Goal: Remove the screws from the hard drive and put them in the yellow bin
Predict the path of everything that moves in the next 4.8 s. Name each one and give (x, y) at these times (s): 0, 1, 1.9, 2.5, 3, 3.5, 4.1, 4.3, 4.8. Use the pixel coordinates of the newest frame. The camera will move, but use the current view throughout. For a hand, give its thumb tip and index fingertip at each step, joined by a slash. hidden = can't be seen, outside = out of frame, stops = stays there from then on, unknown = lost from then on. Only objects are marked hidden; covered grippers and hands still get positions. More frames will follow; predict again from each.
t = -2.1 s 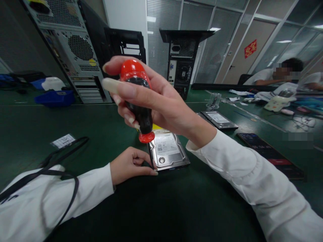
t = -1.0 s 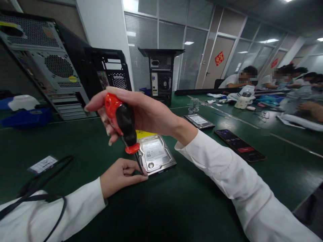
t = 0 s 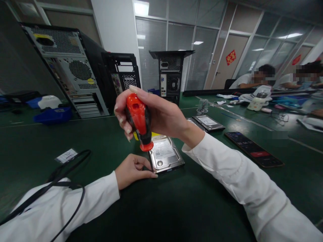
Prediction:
red and black screwdriver: (142, 126) (142, 125) (146, 126) (148, 124) (147, 124) (151, 124) stops
right hand: (138, 92)/(121, 111) (140, 92)/(115, 101) (145, 89)/(132, 110) (146, 85)/(136, 103) (141, 86)/(137, 108) (147, 86)/(140, 106) (147, 84)/(145, 105) (145, 85)/(144, 106) (148, 83)/(144, 105)

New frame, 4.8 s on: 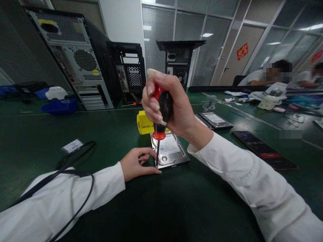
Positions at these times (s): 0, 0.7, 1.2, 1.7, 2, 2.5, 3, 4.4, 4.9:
red and black screwdriver: (161, 114) (163, 113) (163, 114) (156, 116) (153, 116) (154, 114) (153, 116) stops
right hand: (160, 68)/(154, 94) (159, 66)/(158, 89) (155, 69)/(156, 92) (163, 66)/(147, 97) (149, 80)/(142, 90) (160, 70)/(139, 90) (158, 64)/(139, 92) (150, 68)/(148, 95) (153, 71)/(142, 92)

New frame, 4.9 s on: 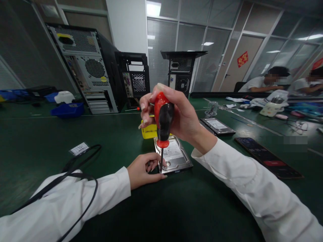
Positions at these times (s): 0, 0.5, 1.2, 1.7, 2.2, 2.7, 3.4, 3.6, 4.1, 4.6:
right hand: (164, 85)/(153, 102) (172, 78)/(157, 102) (159, 88)/(158, 107) (167, 81)/(156, 104) (167, 81)/(153, 99) (170, 85)/(157, 103) (166, 84)/(155, 107) (163, 89)/(158, 106) (172, 82)/(158, 108) (168, 80)/(151, 112)

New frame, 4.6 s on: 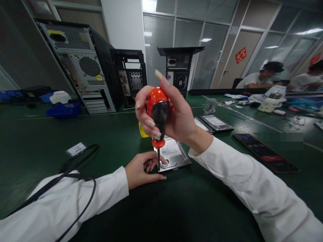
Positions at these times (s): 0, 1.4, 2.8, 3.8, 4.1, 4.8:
left hand: (167, 179)/(165, 165) (166, 179)/(156, 166) (166, 179)/(152, 170) stops
right hand: (161, 75)/(143, 110) (156, 85)/(156, 101) (165, 79)/(156, 99) (163, 76)/(143, 102) (159, 88)/(148, 107) (168, 74)/(157, 103)

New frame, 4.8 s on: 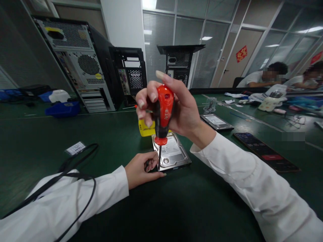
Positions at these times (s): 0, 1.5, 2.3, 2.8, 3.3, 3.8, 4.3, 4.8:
red and black screwdriver: (163, 120) (160, 120) (160, 121) (152, 122) (156, 119) (158, 121) (156, 120) (160, 118)
right hand: (167, 70)/(157, 101) (157, 79)/(155, 100) (156, 83)/(153, 101) (149, 83)/(135, 105) (156, 83)/(136, 96) (156, 90)/(146, 101) (157, 76)/(118, 86) (150, 85)/(152, 99)

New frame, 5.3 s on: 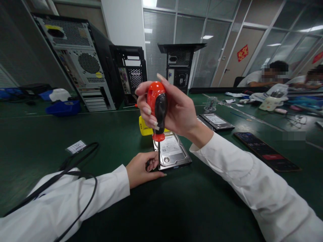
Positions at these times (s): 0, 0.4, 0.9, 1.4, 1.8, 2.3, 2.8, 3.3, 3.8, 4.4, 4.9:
right hand: (160, 78)/(139, 93) (162, 81)/(149, 98) (155, 81)/(134, 98) (152, 89)/(142, 101) (156, 80)/(132, 92) (162, 80)/(142, 99) (152, 88)/(148, 98) (162, 77)/(153, 102) (159, 77)/(153, 103) (162, 73)/(148, 102) (158, 76)/(143, 97)

